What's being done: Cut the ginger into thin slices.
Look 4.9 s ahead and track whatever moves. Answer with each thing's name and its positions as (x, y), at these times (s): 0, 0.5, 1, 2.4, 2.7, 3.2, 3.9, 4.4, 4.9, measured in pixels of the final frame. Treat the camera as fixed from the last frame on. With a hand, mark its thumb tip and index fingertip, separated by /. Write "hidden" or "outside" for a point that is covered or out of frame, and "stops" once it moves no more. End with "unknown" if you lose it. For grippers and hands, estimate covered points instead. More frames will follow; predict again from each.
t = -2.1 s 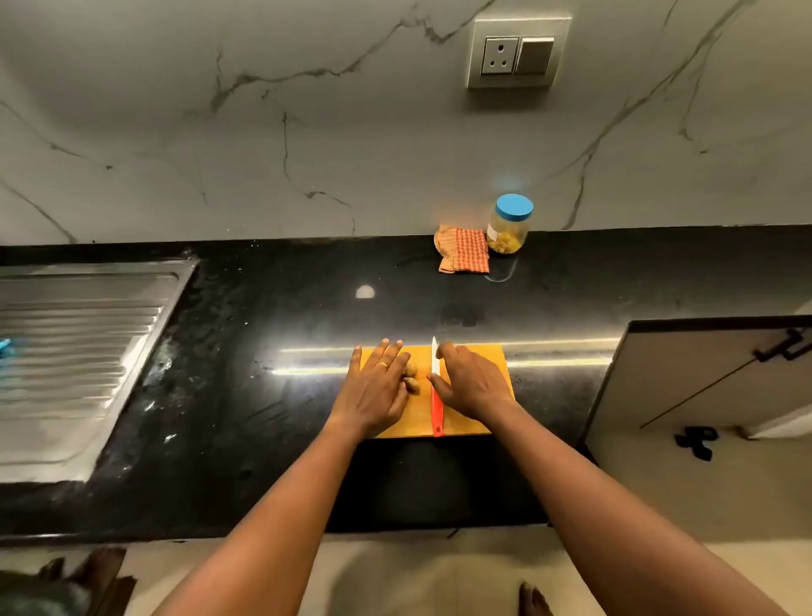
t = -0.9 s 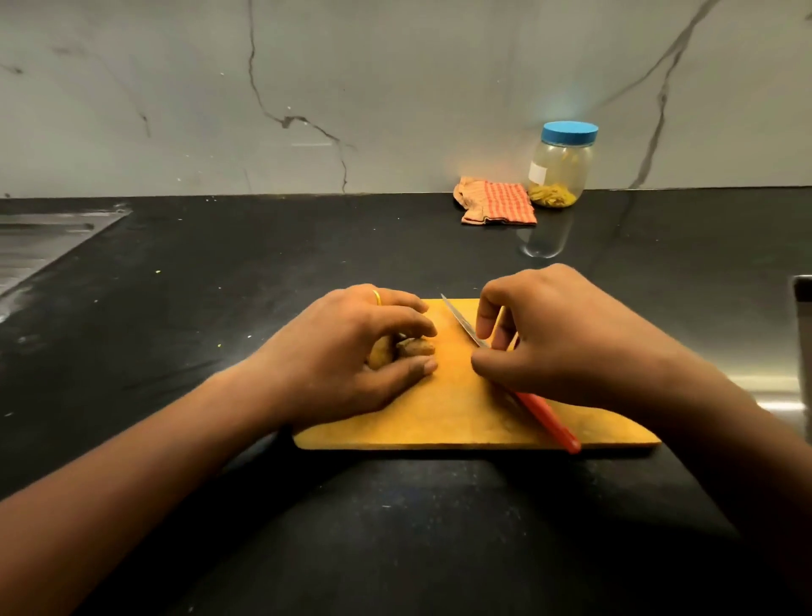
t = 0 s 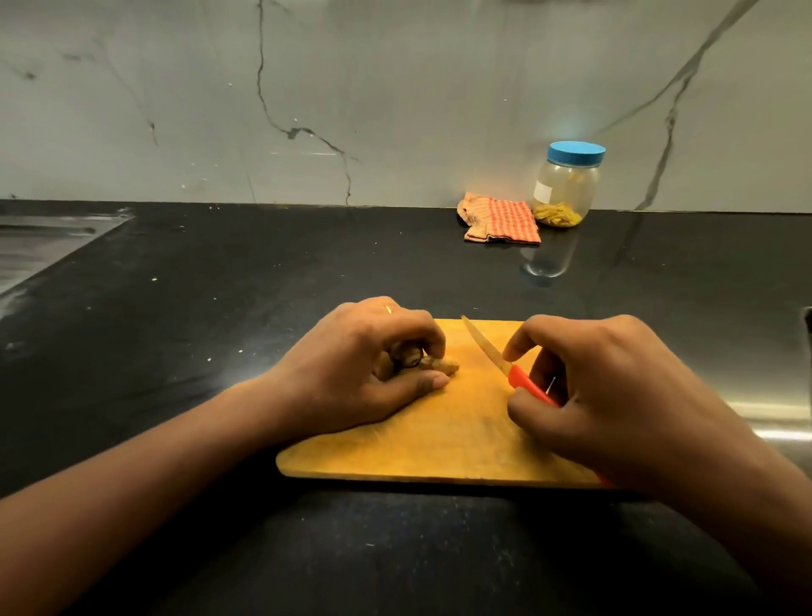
red-handled knife: (520, 380) (504, 383) (521, 381) (538, 412) (534, 421) (580, 426) (496, 503) (561, 423) (550, 429)
slender ginger piece: (438, 366) (450, 366) (462, 364) (480, 365) (478, 366) (472, 366) (465, 360) (476, 373) (476, 372)
left hand: (450, 381)/(443, 356) (451, 367)/(452, 354) (460, 365)/(456, 352) (486, 373)/(492, 363) (484, 372)/(483, 362) (474, 371)/(480, 362) (467, 366)/(474, 347) (481, 378)/(479, 369) (481, 378)/(478, 372)
right hand: (499, 399)/(492, 355) (494, 421)/(474, 376) (504, 413)/(500, 400) (542, 447)/(527, 421) (536, 459)/(519, 433) (578, 455)/(560, 435) (494, 534)/(461, 521) (563, 454)/(547, 433) (552, 452)/(533, 434)

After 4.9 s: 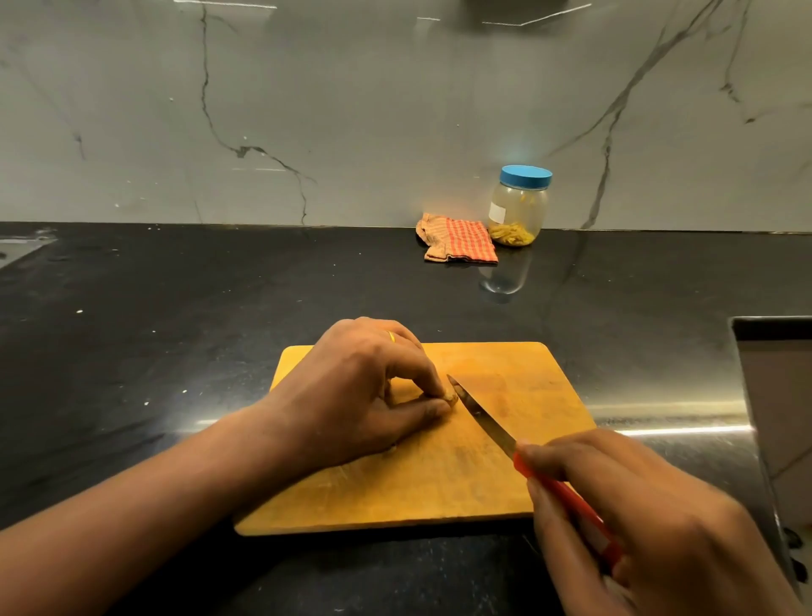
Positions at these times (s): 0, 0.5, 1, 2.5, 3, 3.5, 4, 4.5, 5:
red-handled knife: (525, 462) (522, 465) (501, 445) (523, 466) (516, 465) (486, 441) (533, 459) (516, 466) (487, 450)
right hand: (527, 485)/(507, 467) (525, 497)/(507, 470) (498, 485)/(473, 448) (529, 506)/(508, 467) (522, 503)/(500, 461) (486, 480)/(478, 477) (538, 499)/(513, 467) (521, 514)/(500, 469) (488, 486)/(466, 458)

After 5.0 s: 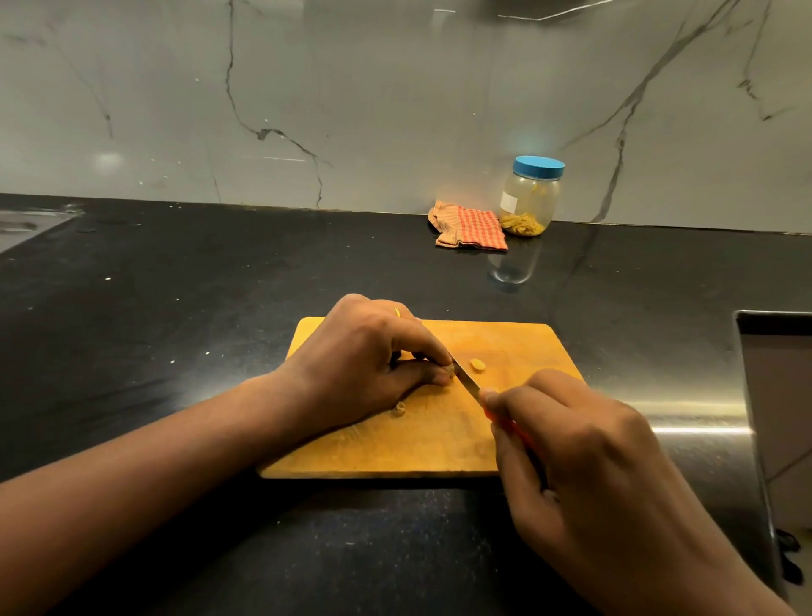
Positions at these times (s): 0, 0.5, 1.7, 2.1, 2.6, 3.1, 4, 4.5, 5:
red-handled knife: (491, 411) (511, 429) (466, 389) (504, 431) (501, 418) (476, 412) (491, 411) (471, 402) (493, 430)
left hand: (447, 370)/(454, 359) (445, 372)/(450, 359) (446, 371)/(447, 364) (445, 376)/(444, 362) (434, 370)/(446, 360) (431, 371)/(442, 364) stops
right hand: (491, 443)/(470, 419) (519, 470)/(493, 443) (480, 461)/(465, 437) (517, 486)/(492, 448) (498, 461)/(476, 417) (474, 452)/(462, 437) (487, 451)/(469, 412) (474, 454)/(460, 434) (498, 484)/(477, 449)

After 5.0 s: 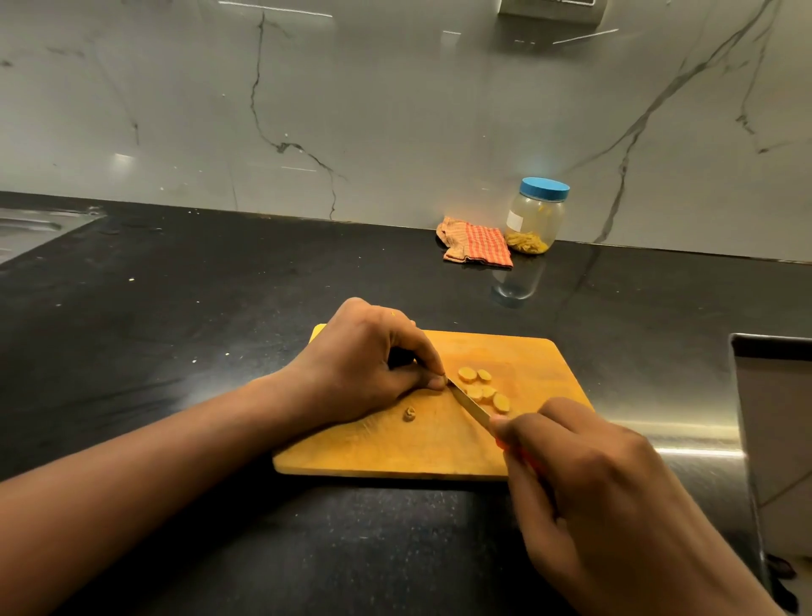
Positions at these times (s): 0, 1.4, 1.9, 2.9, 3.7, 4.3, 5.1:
red-handled knife: (500, 437) (485, 430) (491, 426) (488, 435) (492, 470) (494, 478) (512, 491)
left hand: (440, 377)/(446, 371) (438, 379)/(445, 371) (438, 380)/(427, 341) (439, 382)/(433, 347) (419, 390)/(437, 348) (409, 363)/(431, 340) (394, 373)/(418, 338)
right hand: (503, 488)/(485, 455) (487, 479)/(474, 454) (487, 466)/(470, 434) (488, 485)/(468, 449) (505, 506)/(474, 467) (498, 510)/(464, 475) (537, 527)/(498, 504)

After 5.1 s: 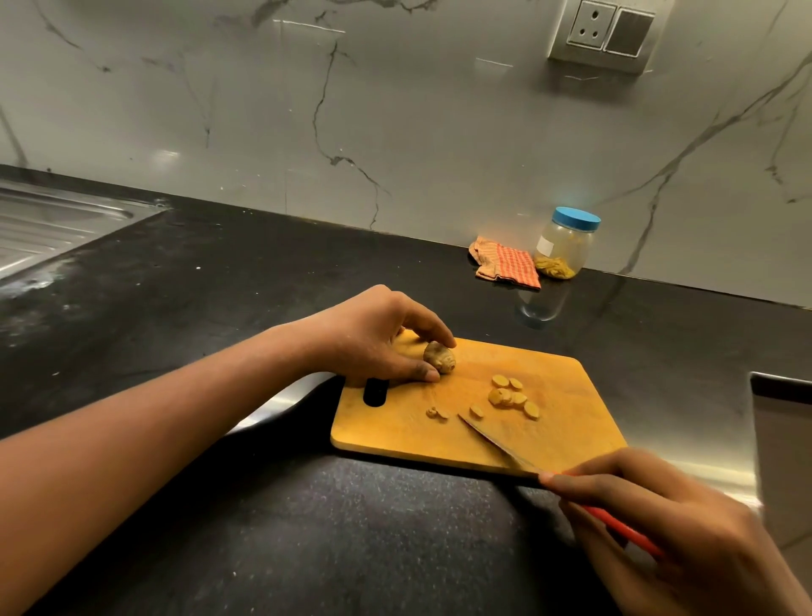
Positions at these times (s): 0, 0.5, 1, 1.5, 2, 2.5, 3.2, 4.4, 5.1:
red-handled knife: (548, 479) (578, 443) (570, 429) (538, 387) (528, 406) (539, 408) (524, 417) (504, 413) (536, 448)
round ginger chunk: (439, 358) (451, 359) (453, 361) (448, 361) (466, 367) (465, 369) (470, 368) (465, 372) (455, 364)
pile of ginger slices: (510, 396) (517, 390) (527, 386) (525, 380) stops
left hand: (436, 372)/(458, 344) (452, 371)/(469, 344) (454, 375)/(455, 351) (450, 381)/(464, 347) (469, 380)/(471, 357) (459, 376)/(473, 352) (469, 377)/(480, 357) (464, 377)/(474, 356) (453, 370)/(468, 342)
right hand: (569, 511)/(536, 488) (593, 469)/(565, 435) (573, 450)/(556, 422) (537, 421)/(523, 379) (533, 442)/(518, 401) (530, 446)/(528, 404) (517, 456)/(509, 415) (496, 422)/(486, 407) (538, 486)/(522, 452)

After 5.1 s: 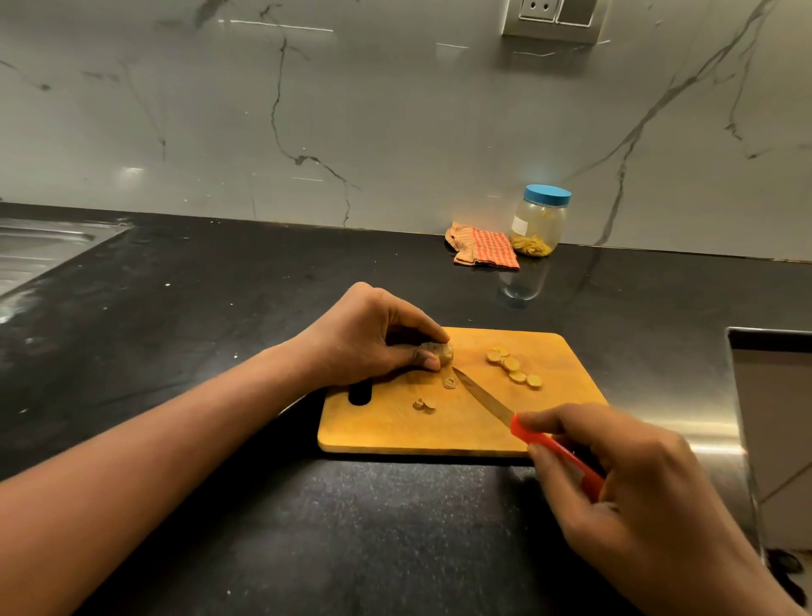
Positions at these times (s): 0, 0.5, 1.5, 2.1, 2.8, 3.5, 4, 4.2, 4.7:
red-handled knife: (521, 428) (489, 446) (523, 384) (494, 383) (488, 375) (482, 387) (530, 378) (510, 380) (496, 386)
right hand: (526, 465)/(508, 433) (497, 492)/(475, 447) (523, 413)/(512, 383) (483, 437)/(482, 393) (488, 398)/(480, 383) (483, 418)/(474, 401) (534, 405)/(523, 379) (507, 416)/(497, 381) (489, 420)/(481, 390)

